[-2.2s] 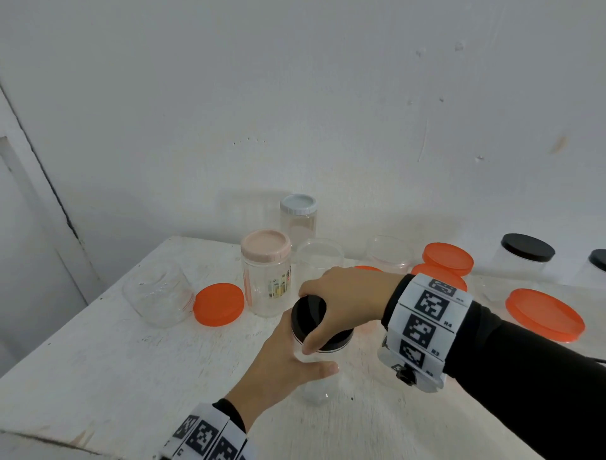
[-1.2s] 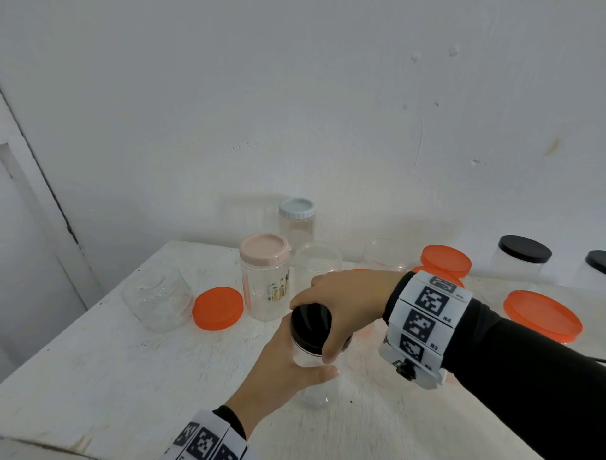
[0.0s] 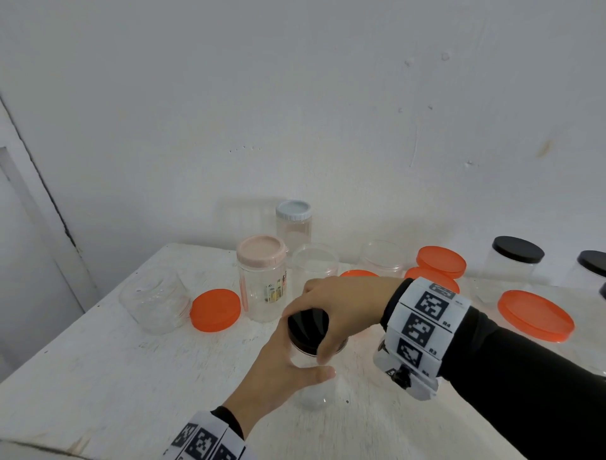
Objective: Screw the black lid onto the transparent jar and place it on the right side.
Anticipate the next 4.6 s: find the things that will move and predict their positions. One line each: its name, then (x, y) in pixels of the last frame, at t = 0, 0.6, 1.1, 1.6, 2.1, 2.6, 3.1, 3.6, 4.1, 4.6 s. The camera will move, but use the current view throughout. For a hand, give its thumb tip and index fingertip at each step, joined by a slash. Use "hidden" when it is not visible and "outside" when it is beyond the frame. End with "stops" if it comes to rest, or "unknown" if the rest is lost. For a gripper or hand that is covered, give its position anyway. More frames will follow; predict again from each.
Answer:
right hand: (309, 357)/(278, 312) (305, 353)/(283, 307) (306, 354)/(280, 310) (312, 355)/(279, 310) (316, 359)/(279, 310) (312, 359)/(282, 307) (300, 356)/(288, 304) (297, 353)/(288, 302) (286, 347)/(288, 307) (295, 356)/(291, 303)

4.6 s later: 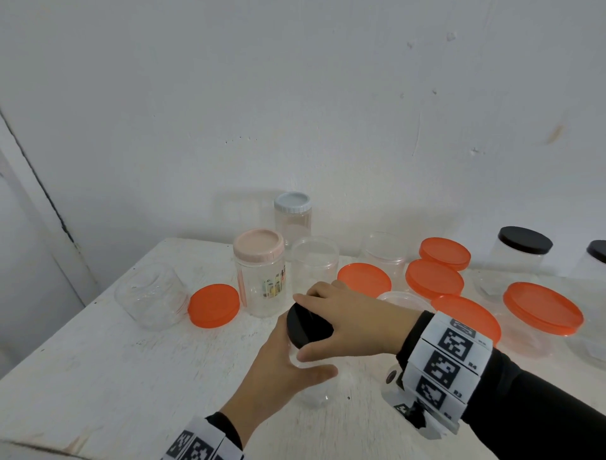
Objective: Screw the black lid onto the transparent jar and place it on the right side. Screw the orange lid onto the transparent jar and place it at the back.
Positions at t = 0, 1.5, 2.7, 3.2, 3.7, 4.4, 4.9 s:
black lid: (314, 328) (307, 315) outside outside hidden hidden hidden
tall transparent jar: (315, 377) (302, 359) outside (601, 391) hidden hidden hidden
short wide transparent jar: (151, 296) (158, 292) hidden (186, 309) (149, 302) (133, 324) (140, 339)
orange lid: (213, 305) (213, 305) (213, 305) (213, 305) (213, 305) (210, 303) (202, 323)
left hand: (341, 370)/(311, 307) (172, 274)/(156, 258) unknown
right hand: (293, 354)/(289, 300) (292, 356)/(291, 294) (601, 347)/outside (556, 333)/(591, 310) (246, 324)/(247, 288) (197, 325)/(211, 286) (188, 344)/(207, 292)

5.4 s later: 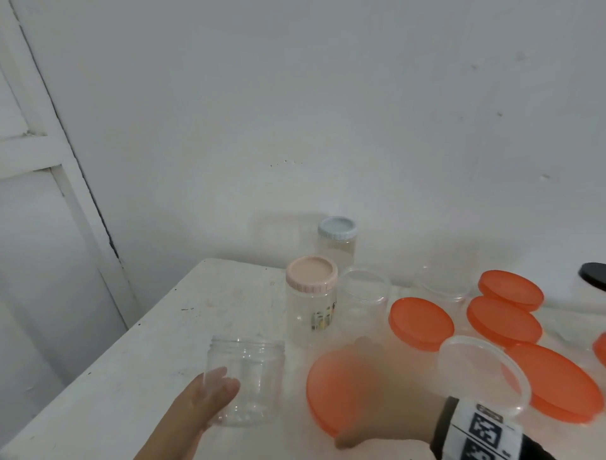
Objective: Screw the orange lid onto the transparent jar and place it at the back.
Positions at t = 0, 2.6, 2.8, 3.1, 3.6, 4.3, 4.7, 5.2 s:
short wide transparent jar: (243, 381) (366, 426) (367, 429) stops
orange lid: (343, 394) (365, 399) stops
left hand: (250, 392)/(234, 371) (385, 457)/(348, 372) (387, 456)/(351, 373) (381, 459)/(332, 364) (380, 449)/(333, 370) (384, 455)/(333, 369) (380, 451)/(340, 375) (379, 446)/(338, 366)
right hand: (331, 443)/(337, 354) (358, 450)/(327, 355) (352, 443)/(328, 361) (358, 447)/(323, 356) (356, 441)/(321, 352) (367, 436)/(323, 364) (353, 433)/(331, 349) (356, 435)/(336, 352)

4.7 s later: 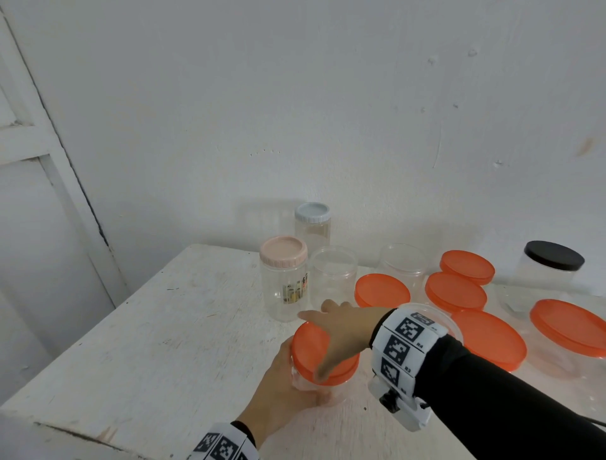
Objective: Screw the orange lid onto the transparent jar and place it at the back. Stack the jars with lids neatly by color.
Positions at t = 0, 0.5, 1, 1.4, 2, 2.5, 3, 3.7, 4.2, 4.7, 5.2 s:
short wide transparent jar: (322, 381) (322, 381) (322, 383) (322, 384) (322, 384) (323, 384) (323, 385) (322, 383) (332, 350) hidden hidden
orange lid: (325, 354) (325, 353) (324, 353) (325, 355) (325, 355) (325, 355) (325, 355) (325, 356) (346, 331) stops
printed jar with pink lid: (285, 278) (285, 278) (285, 278) (285, 278) (285, 278) (285, 278) (285, 278) (285, 278) (285, 278) (286, 272) (227, 226)
jar with pale blue lid: (312, 230) (312, 230) (312, 230) (312, 230) (312, 230) (312, 230) (312, 230) (312, 230) (312, 230) (308, 226) (281, 224)
left hand: (335, 397)/(305, 338) (335, 394)/(304, 331) (340, 398)/(303, 331) (338, 401)/(302, 332) (338, 401)/(301, 332) (338, 397)/(298, 333) (342, 405)/(302, 333) (336, 396)/(304, 330) (266, 268)/(250, 236) (283, 288)/(276, 243) (237, 228)/(213, 216)
right hand: (309, 379)/(297, 315) (311, 381)/(302, 318) (292, 364)/(309, 315) (302, 380)/(297, 326) (303, 384)/(300, 324) (312, 386)/(295, 327) (315, 393)/(299, 324) (313, 389)/(307, 319) (317, 316)/(316, 274) (307, 226)/(318, 202) (269, 216)/(285, 203)

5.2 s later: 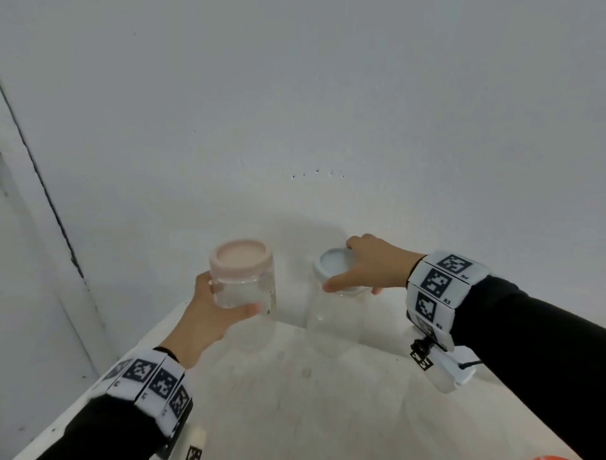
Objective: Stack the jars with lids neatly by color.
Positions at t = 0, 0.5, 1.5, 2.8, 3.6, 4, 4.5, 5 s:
printed jar with pink lid: (244, 292) (236, 276) (232, 274) stops
jar with pale blue lid: (337, 299) (287, 286) (281, 284) stops
small clear jar: (447, 436) (447, 436) (447, 436) (366, 329) (342, 318) stops
small clear jar: hidden hidden hidden (452, 347) (400, 332) stops
left hand: (262, 302)/(224, 271) (256, 291)/(207, 251) (299, 305)/(273, 251) (398, 336)/(361, 270) (364, 315)/(340, 271) (363, 315)/(343, 275) (458, 451)/(436, 369) outside
right hand: (320, 289)/(343, 260) (269, 275)/(296, 245) (433, 303)/(430, 258) (454, 371)/(456, 300) (391, 333)/(409, 295) (392, 334)/(411, 288) outside/(559, 363) outside

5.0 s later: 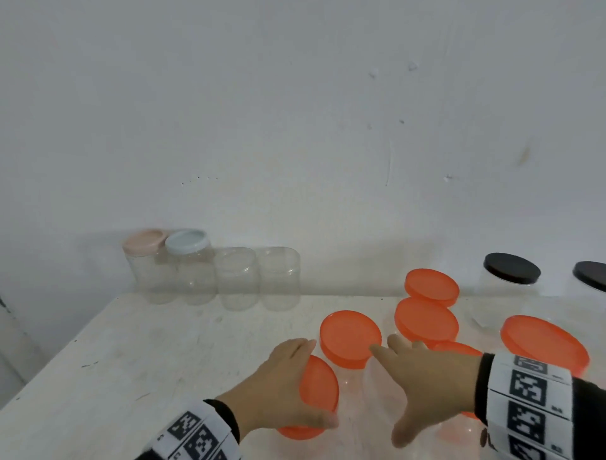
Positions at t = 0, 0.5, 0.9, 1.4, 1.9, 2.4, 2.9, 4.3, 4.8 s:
short wide transparent jar: (305, 436) (258, 397) (249, 380) (251, 378) (250, 383) (272, 371) (359, 320) hidden hidden
orange lid: (305, 396) (261, 366) (251, 357) (255, 358) (249, 356) (265, 338) (355, 288) hidden hidden
large clear jar with translucent lid: (398, 398) (331, 277) (257, 229) (251, 234) stops
left hand: (339, 423)/(313, 336) (289, 375)/(265, 320) (277, 361)/(252, 313) (275, 360)/(251, 309) (275, 360)/(250, 312) (294, 351)/(263, 299) (392, 303)/(341, 254) unknown
right hand: (388, 450)/(366, 344) (313, 283)/(316, 218) (236, 236)/(255, 196) (234, 229)/(251, 208) (306, 265)/(311, 233) (427, 368)/(440, 329) (428, 381)/(453, 335) unknown

